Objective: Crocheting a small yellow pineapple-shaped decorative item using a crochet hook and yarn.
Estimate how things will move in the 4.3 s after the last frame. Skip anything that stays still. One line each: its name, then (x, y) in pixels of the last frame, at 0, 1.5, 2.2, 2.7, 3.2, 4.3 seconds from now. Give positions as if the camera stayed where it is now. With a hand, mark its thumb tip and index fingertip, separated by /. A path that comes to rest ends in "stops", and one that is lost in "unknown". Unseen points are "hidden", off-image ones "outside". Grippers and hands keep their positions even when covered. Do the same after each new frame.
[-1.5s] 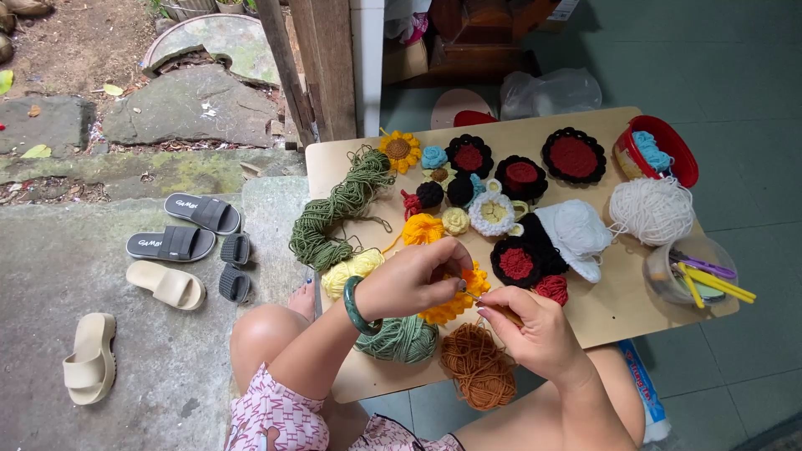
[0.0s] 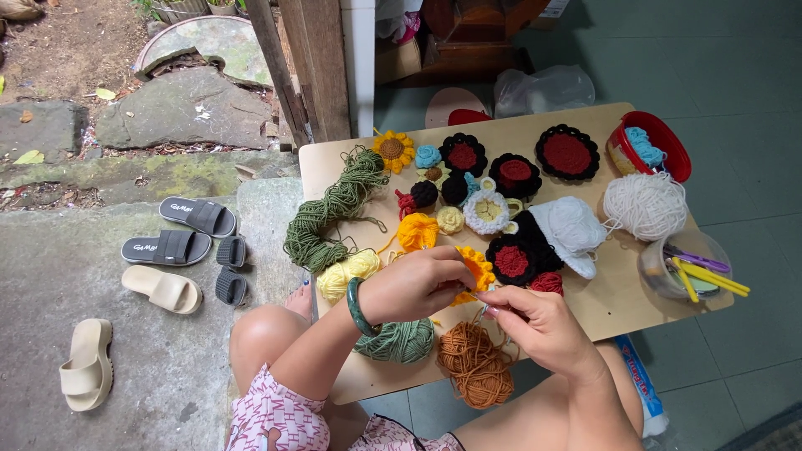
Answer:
yellow-orange crocheted pineapple piece: (470, 274) (455, 283) stops
yellow-handled crochet hook: (499, 307) (480, 291) (479, 291) (480, 297) hidden (486, 294)
left hand: (462, 289)/(475, 288) (455, 285)/(459, 283) (454, 282)/(459, 280) (453, 284)/(451, 287) (453, 292)/(450, 291) (441, 284)/(458, 266)
right hand: (495, 312)/(479, 299) (473, 294)/(478, 282) (471, 293)/(466, 280) (469, 301)/(464, 291) (469, 303)/(462, 302) (463, 290)/(462, 272)

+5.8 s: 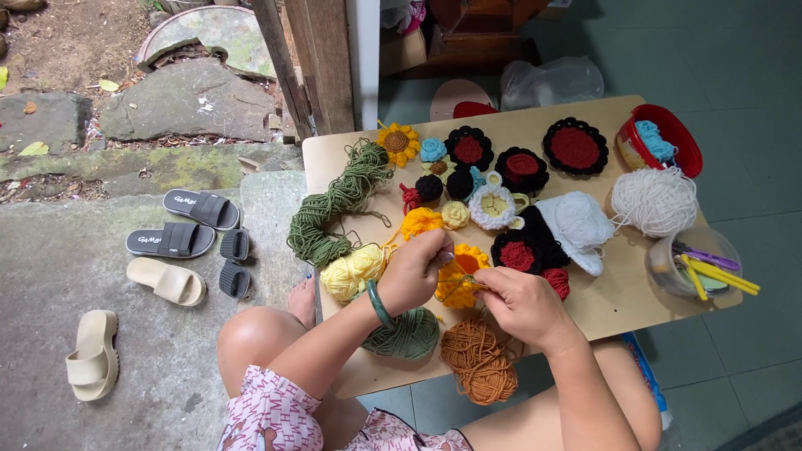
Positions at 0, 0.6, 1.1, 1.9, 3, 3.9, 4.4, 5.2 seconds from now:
yellow-orange crocheted pineapple piece: (462, 276) (464, 280) (464, 277) (456, 283) (452, 297) (440, 279) (439, 268) (450, 262)
left hand: (449, 253)/(447, 259) (459, 266)/(463, 264) (453, 278)/(459, 273) (447, 268)/(446, 265) (466, 260)/(462, 271) (439, 249)/(442, 234) (418, 232)/(423, 215) (447, 276)/(442, 273)
right hand: (484, 288)/(469, 282) (487, 290)/(478, 277) (484, 288)/(472, 272) (484, 290)/(466, 278) (464, 292)/(462, 291) (462, 285)/(461, 272) (461, 280)/(457, 264) (468, 273)/(460, 249)

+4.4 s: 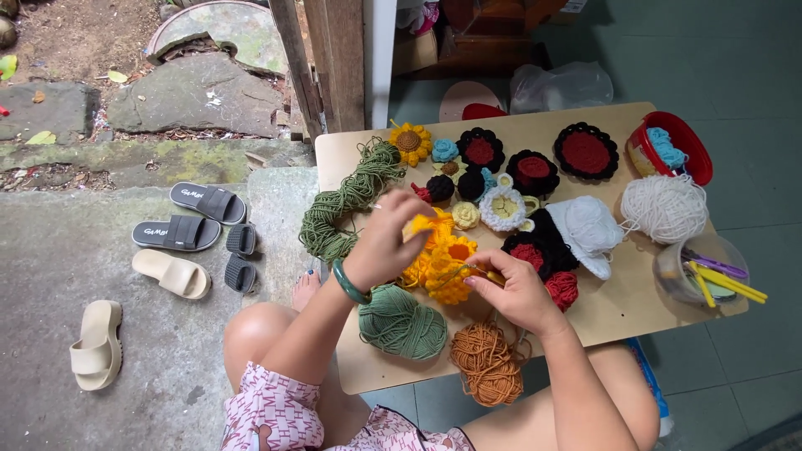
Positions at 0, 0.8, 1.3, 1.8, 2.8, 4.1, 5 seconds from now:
yellow-handled crochet hook: (490, 276) (494, 270) (496, 280) (496, 282) (496, 283) (492, 292) (488, 284)
left hand: (429, 231)/(435, 215) (456, 276)/(451, 273) (456, 283)/(453, 262) (446, 282)/(453, 263) (463, 277)/(476, 260) (453, 265)/(483, 253) (460, 264)/(478, 250)
right hand: (470, 280)/(467, 264) (477, 274)/(470, 250) (476, 286)/(472, 266) (480, 287)/(474, 270) (483, 286)/(482, 256) stops

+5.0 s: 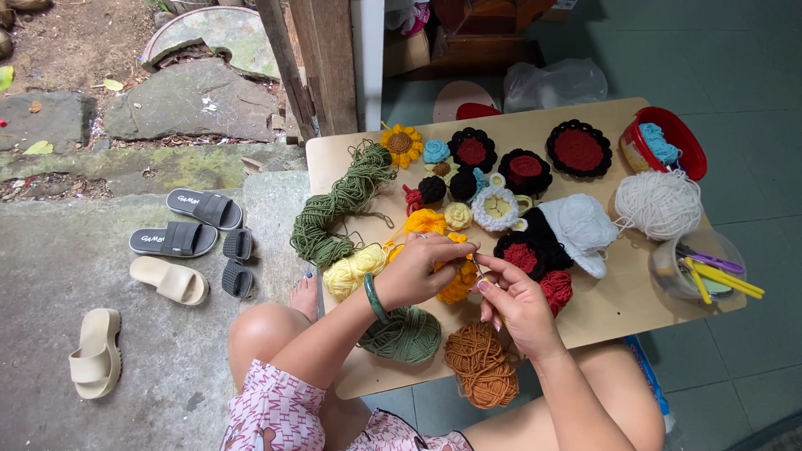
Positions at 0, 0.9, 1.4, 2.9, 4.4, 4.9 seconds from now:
yellow-orange crocheted pineapple piece: (456, 273) (460, 283) (460, 282) (460, 280) (448, 243) (464, 270)
yellow-handled crochet hook: (485, 283) (487, 282) (494, 292) (496, 292) (498, 276) (501, 277)
right hand: (482, 284)/(478, 258) (486, 283)/(480, 261) (489, 282)/(481, 262) (492, 280)/(484, 259) (491, 272)/(479, 250) (471, 285)/(473, 241)

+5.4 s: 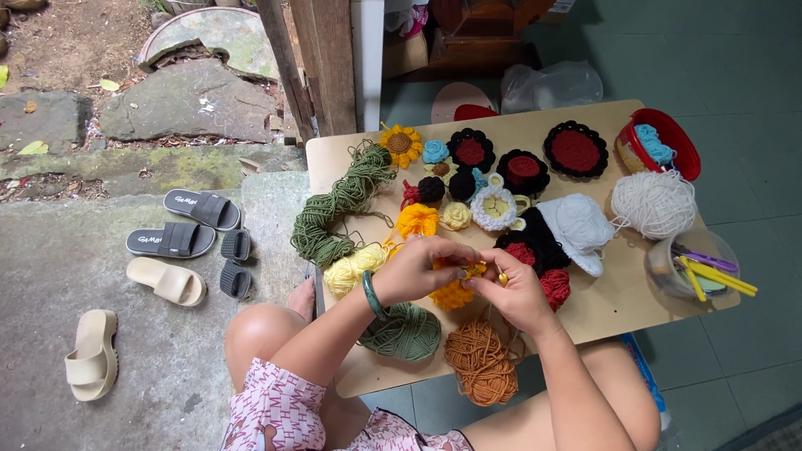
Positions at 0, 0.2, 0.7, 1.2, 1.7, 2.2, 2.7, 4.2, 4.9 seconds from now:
yellow-orange crocheted pineapple piece: (455, 282) (454, 281) (451, 278) (448, 265) (462, 265) (475, 267) (465, 246) (458, 279) (459, 281)
yellow-handled crochet hook: (499, 274) (502, 272) (491, 274) (488, 277) (497, 280) (506, 297) (505, 285) stops
left hand: (463, 275)/(475, 259) (462, 271)/(474, 252) (467, 266)/(477, 249) (450, 230)/(449, 229) (388, 222)/(388, 214) (484, 290)/(477, 278) (466, 270)/(466, 265) (463, 274)/(470, 264) (470, 280)/(475, 253)
right hand: (466, 281)/(466, 259) (482, 273)/(478, 252) (464, 276)/(460, 263) (465, 277)/(461, 268) (478, 281)/(473, 269) (489, 290)/(484, 279) (506, 285)/(511, 274) (488, 280)/(499, 253) (486, 278)/(476, 259)

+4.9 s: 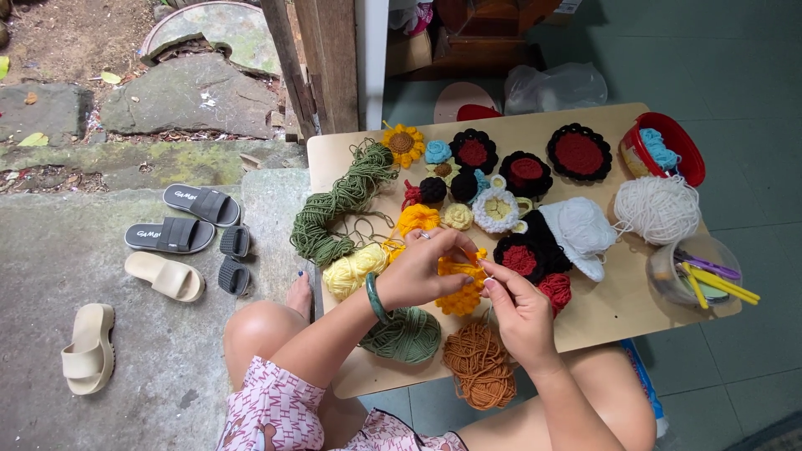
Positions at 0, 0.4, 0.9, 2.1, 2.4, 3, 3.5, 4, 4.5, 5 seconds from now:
yellow-orange crocheted pineapple piece: (460, 283) (461, 286) (468, 278) (458, 289) (456, 290) (465, 298) (461, 302) (483, 296) (460, 293) (452, 254)
yellow-handled crochet hook: (504, 291) (498, 289) (498, 289) (505, 304) (506, 300) (503, 296) (508, 289) (517, 275) (497, 280) (504, 278)
left hand: (470, 283)/(476, 255) (465, 271)/(477, 255) (474, 278)/(485, 271) (473, 292)/(484, 266) (472, 292)/(480, 268) (474, 292)/(478, 280) (485, 286)/(491, 275) (481, 286)/(488, 268) (483, 280)/(480, 277) (465, 258)/(457, 260)
right hand: (487, 281)/(478, 262) (485, 288)/(475, 270) (486, 288)/(479, 276) (489, 300)/(491, 278) (492, 301)/(499, 274) (500, 298)/(496, 271) (510, 282)/(505, 266) (520, 270)/(517, 252) (490, 280)/(484, 262) (492, 278)/(503, 252)

